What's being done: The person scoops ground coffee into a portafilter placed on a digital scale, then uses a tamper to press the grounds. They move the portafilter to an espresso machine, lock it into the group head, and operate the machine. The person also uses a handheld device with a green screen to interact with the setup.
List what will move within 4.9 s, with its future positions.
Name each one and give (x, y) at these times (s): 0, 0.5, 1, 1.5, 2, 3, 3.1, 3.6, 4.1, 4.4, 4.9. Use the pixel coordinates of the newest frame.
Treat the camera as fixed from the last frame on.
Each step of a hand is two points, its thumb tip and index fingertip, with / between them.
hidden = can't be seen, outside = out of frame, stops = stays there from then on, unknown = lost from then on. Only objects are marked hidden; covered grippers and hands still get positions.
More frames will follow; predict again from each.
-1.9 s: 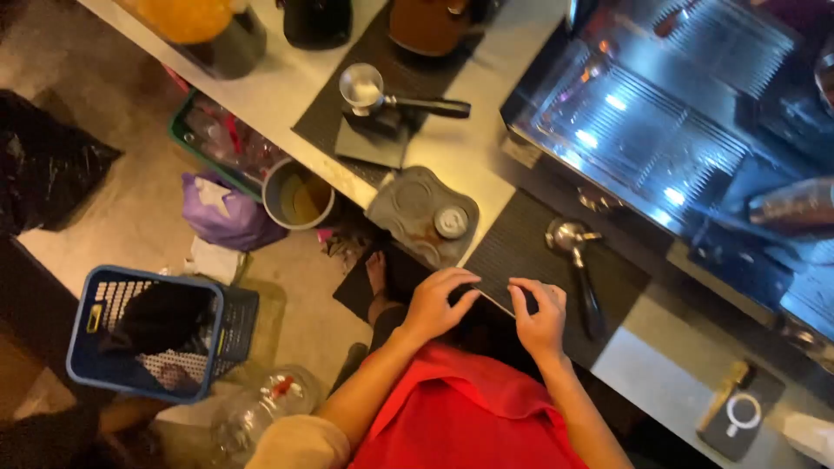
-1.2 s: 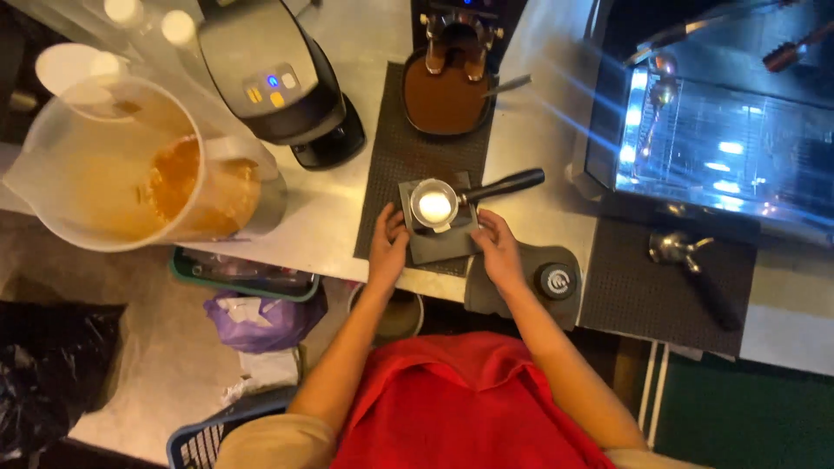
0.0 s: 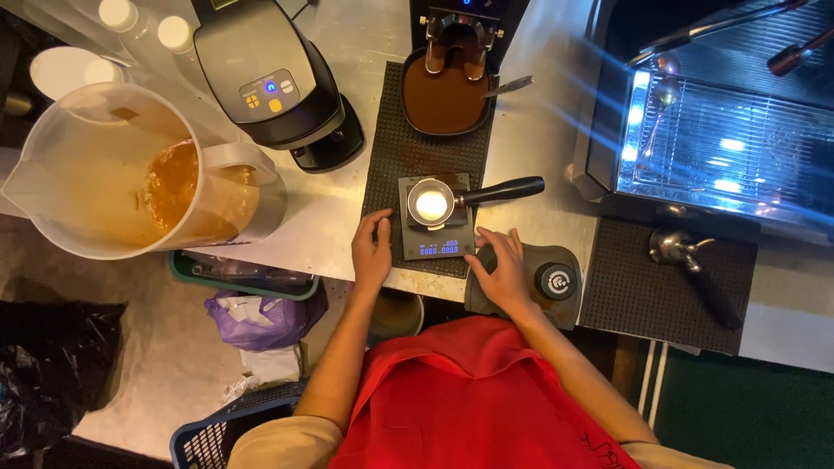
long metal spoon: (506, 89) (506, 89) (506, 89) (500, 95) (479, 78) (501, 88) (500, 91) (504, 100) (466, 185) (507, 135) (485, 100)
left hand: (382, 219)/(390, 210) (380, 217)/(384, 210) (382, 89)/(385, 91) (362, 145)/(378, 135) (374, 203)/(381, 201) stops
right hand: (468, 256)/(477, 230) (501, 232)/(511, 221) (492, 119)/(501, 97) (506, 99)/(502, 90) (495, 98)/(486, 89) (530, 83)/(525, 77) (533, 85)/(528, 79) (543, 90)/(539, 83) (487, 185)/(478, 184) (536, 157)/(534, 152) (514, 94)/(509, 90)

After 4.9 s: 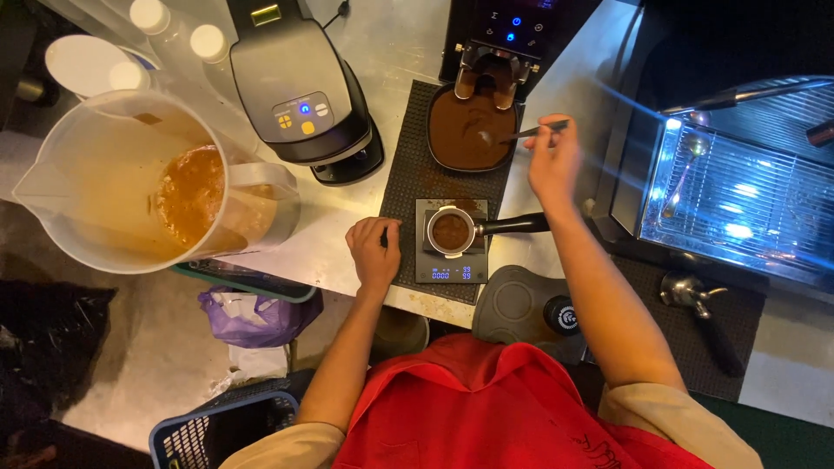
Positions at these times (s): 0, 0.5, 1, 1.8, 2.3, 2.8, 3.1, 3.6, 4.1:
long metal spoon: (519, 135) (534, 162) (527, 154) (518, 143) (535, 185) (571, 177) (526, 144) (518, 140) (526, 207)
right hand: (544, 128)/(541, 124) (574, 152)/(569, 147) (562, 242)/(564, 244) (545, 135)/(542, 132) (575, 178)/(573, 175) (609, 186)/(608, 177) (555, 142)/(553, 136) (549, 136)/(548, 127) (555, 219)/(559, 215)

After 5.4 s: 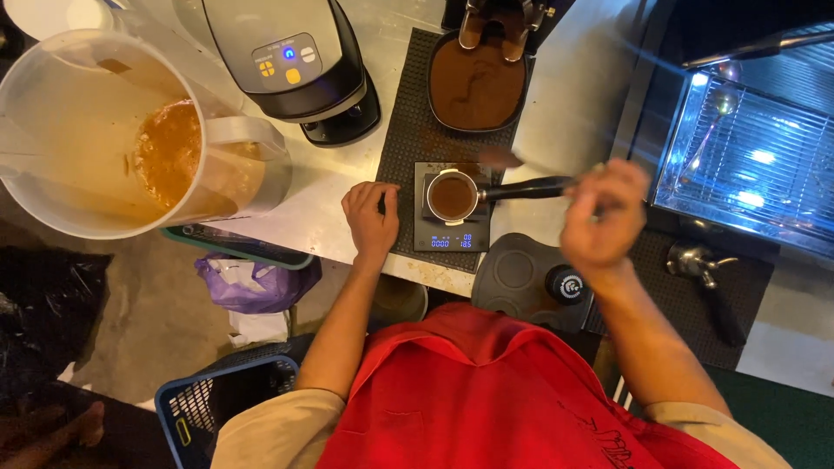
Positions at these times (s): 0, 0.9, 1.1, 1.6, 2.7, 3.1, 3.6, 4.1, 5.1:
portafilter with black handle and steel basket: (483, 193) (483, 193) (483, 193) (483, 193) (483, 193) (483, 193) (483, 193) (483, 193) (520, 225)
long metal spoon: (545, 171) (523, 102) (538, 121) (550, 118) (539, 158) (531, 100) (513, 98) (528, 174) (538, 95)
metal dosing ring: (452, 195) (452, 195) (452, 195) (452, 195) (452, 195) (452, 195) (452, 195) (452, 195) (493, 208)
right hand: (586, 189)/(588, 191) (560, 97)/(559, 87) (581, 115)/(582, 106) (589, 120)/(588, 113) (583, 159)/(589, 148) (567, 98)/(563, 89) (544, 93)/(539, 86) (572, 169)/(574, 160) (536, 213)/(541, 253)

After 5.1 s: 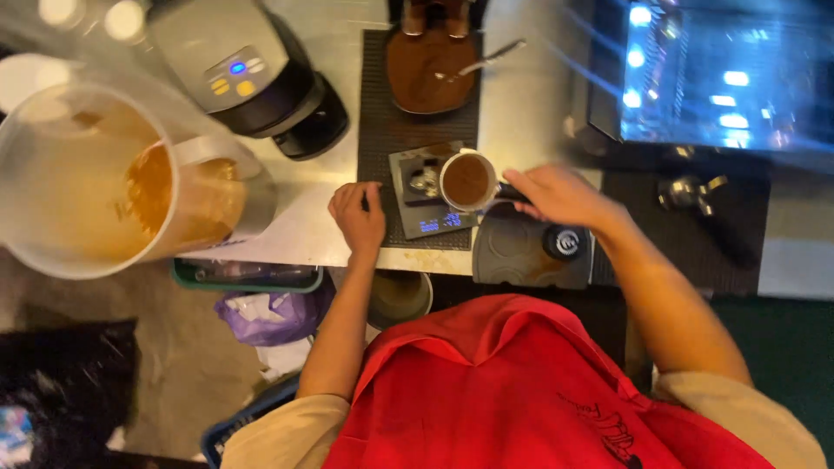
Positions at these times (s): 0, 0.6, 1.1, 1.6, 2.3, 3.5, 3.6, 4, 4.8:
portafilter with black handle and steel basket: (496, 190) (550, 316) (547, 312) (557, 313) (560, 316) (559, 313) (560, 312) (564, 312) (317, 147)
round black coffee distributor tamper with white logo: (564, 241) (564, 241) (564, 241) (572, 245) (571, 288) (559, 294) (558, 292) (579, 256) (579, 239)
metal dosing ring: (467, 180) (550, 289) (575, 299) (559, 279) (539, 254) stops
left hand: (373, 185)/(379, 188) (581, 322)/(583, 274) (580, 330)/(588, 271) (559, 272)/(589, 234) (579, 323)/(595, 274) (569, 329)/(584, 327) (578, 327)/(599, 296) (626, 293)/(641, 249) (384, 226)/(363, 211)
right hand: (509, 174)/(525, 213) (559, 335)/(547, 350) (558, 330)/(549, 346) (570, 334)/(561, 350) (571, 336)/(566, 354) (574, 334)/(570, 353) (573, 333)/(570, 350) (578, 336)/(571, 352) (311, 164)/(318, 184)

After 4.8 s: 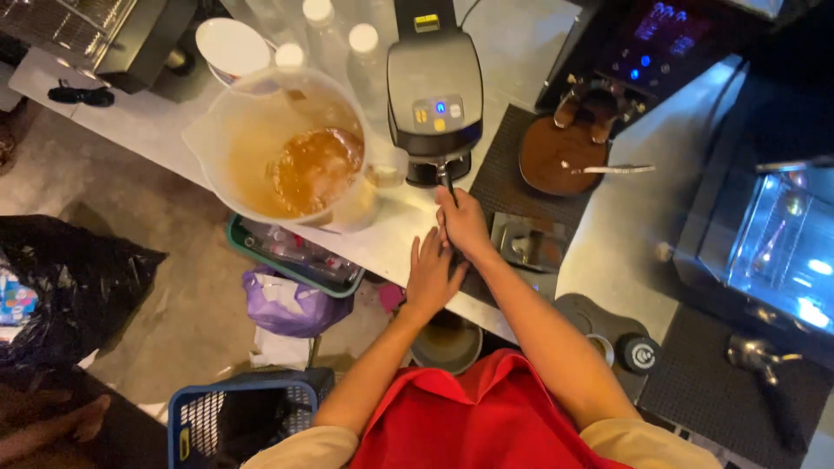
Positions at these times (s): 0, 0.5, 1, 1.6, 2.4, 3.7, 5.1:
portafilter with black handle and steel basket: (444, 176) (439, 170) (438, 168) (833, 364) outside outside outside
left hand: (468, 265)/(452, 244) (470, 261)/(452, 246) (471, 260)/(454, 246) (698, 390)/(697, 387) (808, 424)/(800, 418) outside outside
right hand: (439, 189)/(434, 207) (440, 177)/(431, 197) (437, 177)/(431, 196) (825, 403)/(789, 383) outside outside outside

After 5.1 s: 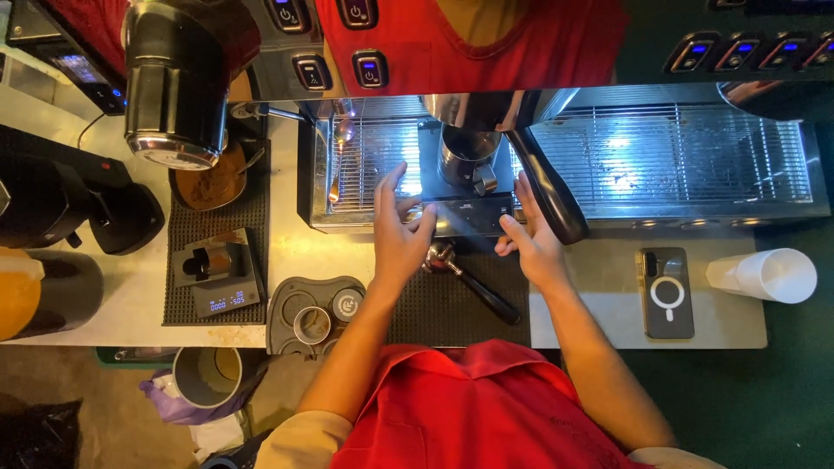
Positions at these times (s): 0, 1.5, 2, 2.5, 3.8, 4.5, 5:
left hand: (430, 207)/(404, 162) (495, 249)/(494, 254) unknown
right hand: (507, 217)/(525, 176) (505, 282)/(505, 254) (516, 281)/(514, 254) (491, 299)/(490, 276) (441, 273)/(445, 242) (478, 300)/(486, 282) (507, 259)/(506, 247)

